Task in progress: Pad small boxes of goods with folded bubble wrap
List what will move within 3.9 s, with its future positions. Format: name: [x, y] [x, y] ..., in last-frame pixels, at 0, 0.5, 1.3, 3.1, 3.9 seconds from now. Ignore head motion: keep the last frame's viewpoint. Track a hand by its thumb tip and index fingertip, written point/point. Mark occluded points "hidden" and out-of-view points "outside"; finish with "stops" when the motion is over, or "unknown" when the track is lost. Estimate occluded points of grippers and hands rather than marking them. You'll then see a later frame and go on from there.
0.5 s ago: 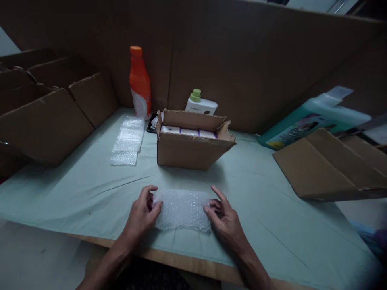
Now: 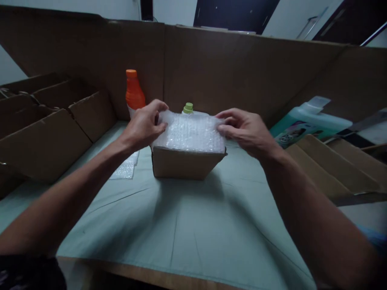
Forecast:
folded bubble wrap sheet: [190, 133] [187, 145] [182, 142] hidden hidden
cardboard box of white and purple packs: [186, 160] [186, 160] [184, 155] outside hidden
left hand: [163, 127]/[167, 113] [166, 141]/[168, 135] [166, 166]/[157, 149] [176, 225]/[177, 212] [136, 206]/[140, 193]
right hand: [217, 129]/[213, 122] [206, 140]/[204, 139] [200, 166]/[203, 157] outside unknown

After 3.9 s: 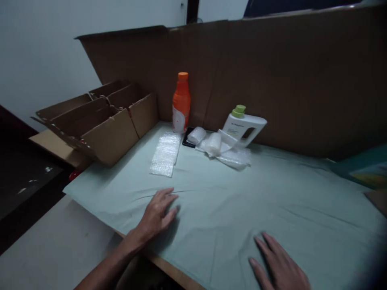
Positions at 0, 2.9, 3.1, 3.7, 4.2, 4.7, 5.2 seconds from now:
cardboard box with clear snack bag: [106, 135] [184, 191] [204, 171] [195, 172] [199, 168] [202, 168] [211, 171]
bubble wrap sheet: hidden [241, 149] [241, 149] [277, 142] [294, 182] [327, 213] hidden
left hand: [175, 208]/[179, 196] [164, 208]/[159, 205] [187, 188]/[179, 179] [184, 190]/[177, 180] [185, 191]/[178, 183] [184, 189]/[179, 179] outside/[267, 256]

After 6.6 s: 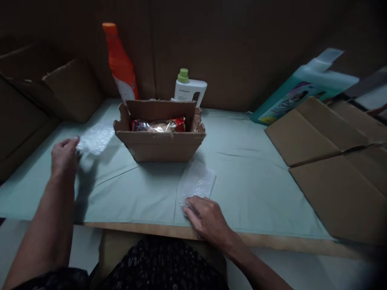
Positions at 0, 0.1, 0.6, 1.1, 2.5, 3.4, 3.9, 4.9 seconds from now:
cardboard box with clear snack bag: [160, 135] [160, 135] [160, 135] [160, 135] [160, 135] [161, 134] [159, 131] [153, 163]
bubble wrap sheet: [196, 187] [185, 193] [171, 202] [170, 214] [170, 206] [182, 108] [173, 129] [180, 171]
flat bubble wrap strip: [98, 135] [106, 139] stops
left hand: [83, 130]/[73, 129] [84, 148]/[63, 143] [147, 221]/[165, 210] [172, 244]/[171, 206] [165, 205]/[158, 182] [137, 148]/[148, 142] [136, 148]/[146, 138] [134, 184]/[120, 166]
right hand: [185, 206]/[183, 208] [168, 213]/[168, 210] [187, 210]/[180, 203] [187, 236]/[178, 215] [179, 212]/[180, 204] [203, 119]/[200, 111] [183, 133]/[172, 132] [186, 194]/[189, 169]

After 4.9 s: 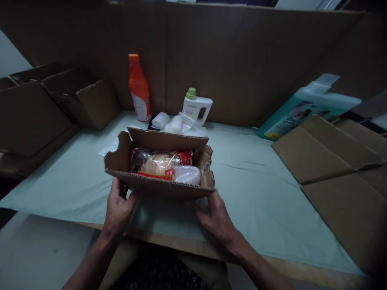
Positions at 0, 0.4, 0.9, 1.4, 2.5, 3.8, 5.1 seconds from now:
cardboard box with clear snack bag: [160, 169] [150, 169] [253, 160] [303, 156] [271, 147] stops
cardboard box with red snack bag: [88, 98] [88, 98] [88, 98] [88, 98] [88, 98] [66, 127] [156, 153]
flat bubble wrap strip: [109, 147] [109, 147] [109, 147] [109, 147] [109, 147] [125, 138] [229, 149]
left hand: [142, 187]/[130, 170] [140, 196]/[127, 177] [236, 165]/[229, 143] [275, 184]/[269, 158] [186, 220]/[191, 209] [53, 138]/[51, 147] [134, 178]/[133, 176]
right hand: [190, 203]/[194, 178] [190, 213]/[196, 162] [261, 191]/[292, 174] [290, 192]/[307, 183] unknown

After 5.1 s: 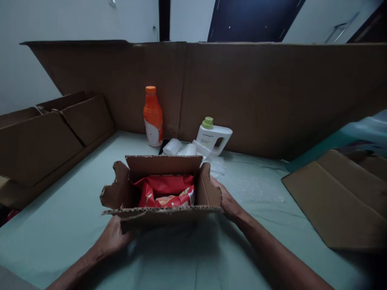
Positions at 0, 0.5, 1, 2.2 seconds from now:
cardboard box with red snack bag: [163, 193] [171, 204] [180, 215] [189, 177]
long bubble wrap strip: [172, 147] [172, 148] [252, 174] [193, 285]

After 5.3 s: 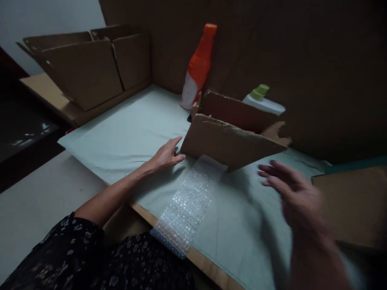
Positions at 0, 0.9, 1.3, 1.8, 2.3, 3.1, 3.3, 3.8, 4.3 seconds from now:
long bubble wrap strip: [189, 205] [189, 205] [193, 198] [189, 200] [190, 196] [190, 194] [195, 205] stops
left hand: [182, 157]/[184, 139] [190, 139]/[193, 136] [187, 214]/[194, 198] [177, 216]/[184, 199] [170, 202]/[181, 190] [169, 215]/[180, 210] [171, 210]/[179, 206] [174, 218]/[185, 208] [179, 214]/[189, 205]
right hand: [259, 172]/[262, 164] [234, 161]/[235, 155] [209, 182]/[207, 172] [202, 237]/[196, 214] [193, 220]/[190, 207] [189, 228]/[184, 216] [192, 223]/[187, 217] [190, 227]/[186, 217] [196, 221]/[192, 210]

